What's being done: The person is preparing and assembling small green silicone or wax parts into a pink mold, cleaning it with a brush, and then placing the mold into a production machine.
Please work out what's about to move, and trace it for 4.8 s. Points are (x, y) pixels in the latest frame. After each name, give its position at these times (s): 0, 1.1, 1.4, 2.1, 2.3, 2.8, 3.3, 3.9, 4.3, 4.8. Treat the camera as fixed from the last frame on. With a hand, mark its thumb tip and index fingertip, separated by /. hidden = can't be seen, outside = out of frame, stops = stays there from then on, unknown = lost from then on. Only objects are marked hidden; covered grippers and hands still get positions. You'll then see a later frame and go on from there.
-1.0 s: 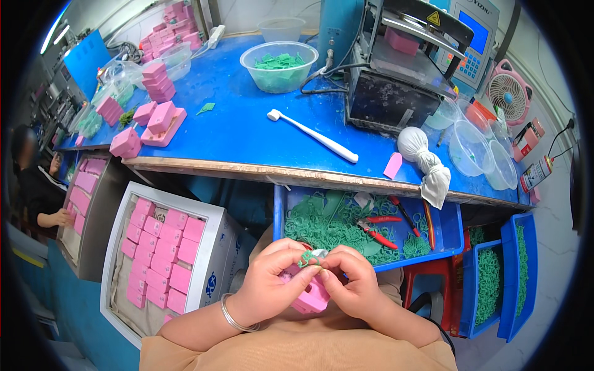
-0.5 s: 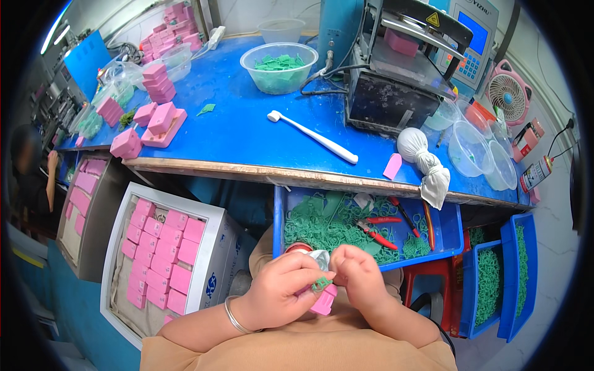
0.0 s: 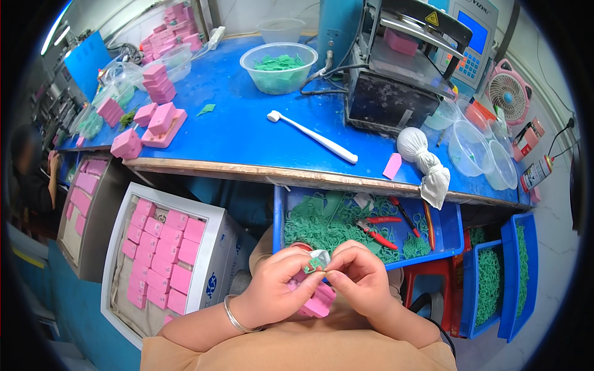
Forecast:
small green wax ring: (316, 265) (324, 266) (326, 267) (324, 265) (325, 266) (324, 264) (322, 264) (321, 264) (325, 272) (323, 277)

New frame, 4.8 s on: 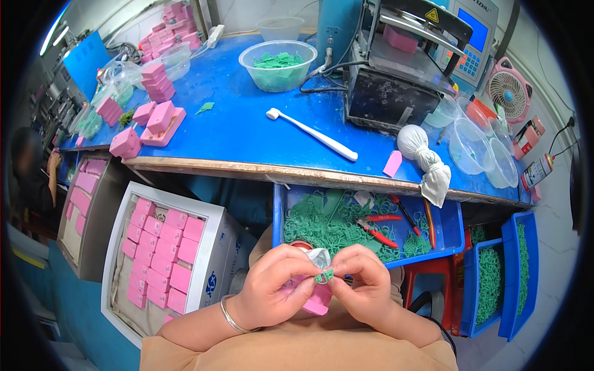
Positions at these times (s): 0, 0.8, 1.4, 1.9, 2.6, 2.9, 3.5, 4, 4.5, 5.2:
small green wax ring: (324, 276) (324, 275) (339, 257) hidden hidden hidden hidden hidden hidden hidden
pink silicone mold: (314, 296) (313, 296) (313, 312) (300, 307) (280, 292) (293, 212) (313, 236) (321, 237) (328, 249) (328, 262)
white knotted cloth powder pouch: (424, 160) (424, 160) (424, 160) (424, 160) (424, 160) (424, 160) (373, 209) (414, 163) (427, 161) (427, 161)
left hand: (313, 283)/(317, 271) (312, 280)/(316, 271) (326, 286)/(326, 284) (306, 316)/(310, 294) (283, 300)/(288, 274) (285, 189)/(297, 188) (306, 195)/(324, 211) (324, 212)/(332, 215) (323, 247)/(332, 223) (318, 258)/(335, 236)
right hand: (325, 280)/(331, 273) (323, 278)/(329, 272) (346, 258)/(350, 265) (400, 213)/(396, 215) (471, 144)/(466, 131) (316, 283)/(317, 240) (384, 224)/(383, 206) (412, 186)/(417, 167) (393, 191)/(388, 172) (329, 269)/(338, 245)

